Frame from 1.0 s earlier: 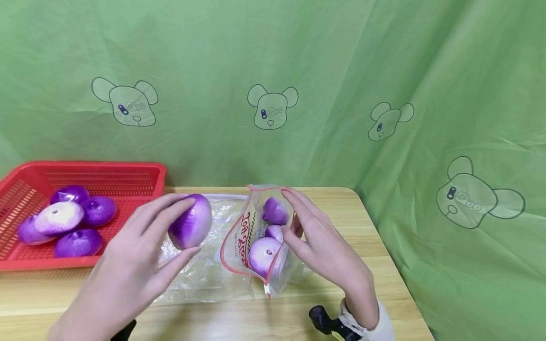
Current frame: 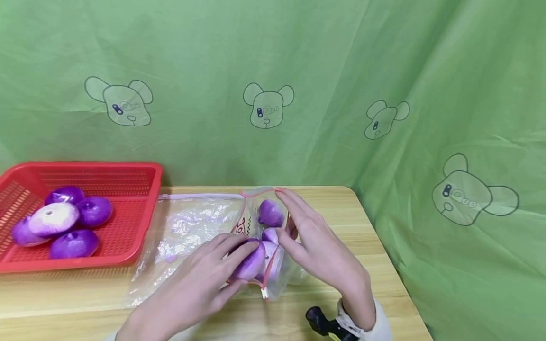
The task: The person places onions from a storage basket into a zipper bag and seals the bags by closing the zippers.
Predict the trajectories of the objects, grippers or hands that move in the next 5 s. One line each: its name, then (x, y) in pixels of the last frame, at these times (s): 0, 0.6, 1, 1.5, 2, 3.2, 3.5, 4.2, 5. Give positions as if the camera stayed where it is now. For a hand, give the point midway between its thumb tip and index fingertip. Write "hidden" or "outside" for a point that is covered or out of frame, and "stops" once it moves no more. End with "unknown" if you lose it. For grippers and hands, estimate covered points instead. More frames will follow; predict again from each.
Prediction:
purple onion: (248, 259) (254, 254) (255, 236) (276, 215) (275, 218) (265, 216) stops
purple onion: (54, 219) (54, 219) (54, 219) (54, 219) (54, 219) (54, 218) (69, 225) (72, 221) (90, 199)
clear bag with red zipper: (266, 240) (265, 241) (262, 236) (262, 233) (260, 234) (252, 238) stops
left hand: (268, 258) (255, 271) (254, 259) (250, 253) (229, 255) (101, 195) (104, 212) (106, 212) (118, 187)
right hand: (290, 209) (294, 208) (297, 203) (307, 201) (304, 201) (283, 213) (281, 213) (280, 213) (285, 211)

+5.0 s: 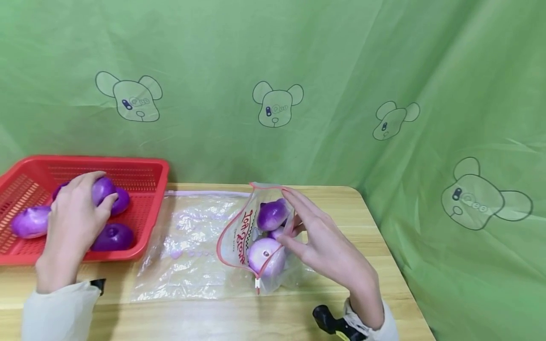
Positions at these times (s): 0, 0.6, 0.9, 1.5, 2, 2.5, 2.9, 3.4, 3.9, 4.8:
purple onion: (99, 194) (124, 189) (141, 192) (173, 204) (213, 223) (238, 238) (241, 248) (254, 243) stops
left hand: (126, 183) (150, 180) (167, 185) (198, 203) (237, 222) (265, 241) (267, 250) (265, 250) (221, 219) (150, 206)

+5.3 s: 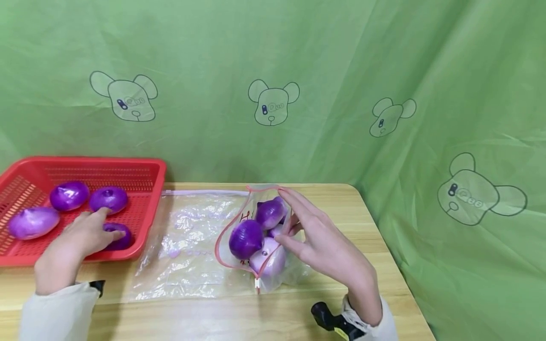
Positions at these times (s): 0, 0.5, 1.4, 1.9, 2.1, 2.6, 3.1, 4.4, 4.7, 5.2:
purple onion: (113, 237) (123, 225) (148, 192) (206, 204) (227, 216) (247, 230) (257, 230) (253, 209) (256, 205) (280, 212)
clear bag with red zipper: (259, 238) (258, 238) (260, 237) (261, 238) (260, 238) (256, 242) (258, 249) (259, 216) (262, 216) (285, 209)
right hand: (291, 211) (289, 212) (291, 211) (291, 212) (290, 213) (281, 217) (274, 225) (303, 193) (318, 186) (276, 238)

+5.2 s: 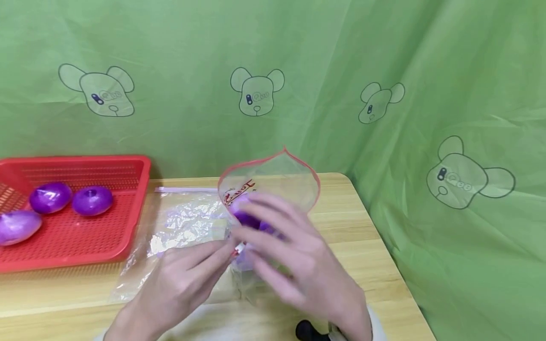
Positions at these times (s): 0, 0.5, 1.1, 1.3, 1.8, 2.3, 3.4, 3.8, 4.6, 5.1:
clear bag with red zipper: (266, 204) (297, 233) (295, 234) (290, 231) (280, 258) (283, 258) (303, 257) (300, 250) (294, 234) (304, 234)
left hand: (249, 253) (256, 262) (252, 270) (246, 273) (236, 271) (223, 257) (212, 230) (205, 216) (219, 223) (230, 253)
right hand: (256, 235) (263, 259) (252, 267) (254, 267) (270, 258) (276, 239) (312, 212) (327, 202) (350, 176) (315, 188)

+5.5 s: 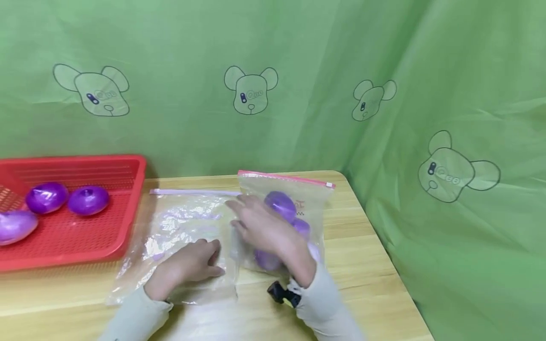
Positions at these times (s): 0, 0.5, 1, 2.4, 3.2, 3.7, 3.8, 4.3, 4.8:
clear bag with lilac zipper: (181, 244) (173, 247) (182, 243) (168, 218) (221, 212) (219, 229) stops
left hand: (234, 266) (241, 258) (240, 253) (210, 231) (182, 205) (201, 217) (208, 220) (218, 219) (220, 220)
right hand: (242, 215) (230, 218) (249, 190) (210, 231) (282, 191) (264, 218) (259, 222) (262, 237) (258, 212)

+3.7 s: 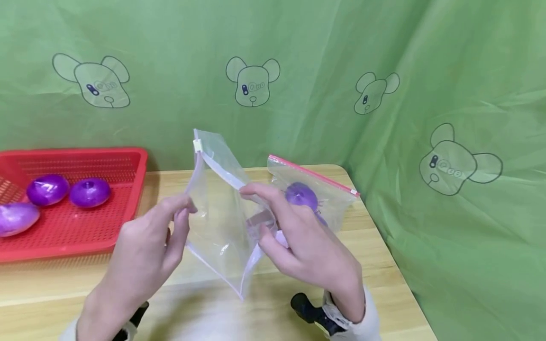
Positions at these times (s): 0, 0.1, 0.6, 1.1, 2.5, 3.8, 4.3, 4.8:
purple onion: (90, 193) (90, 193) (90, 193) (90, 193) (90, 193) (84, 200) (94, 207) (103, 213)
clear bag with lilac zipper: (226, 216) (227, 218) (231, 217) (229, 219) (196, 217) (204, 233) (208, 235) (211, 235)
left hand: (204, 208) (211, 211) (221, 211) (223, 212) (177, 214) (114, 201) (116, 220) (128, 208)
right hand: (268, 210) (263, 213) (265, 229) (261, 204) (233, 206) (233, 231) (237, 230) (240, 230)

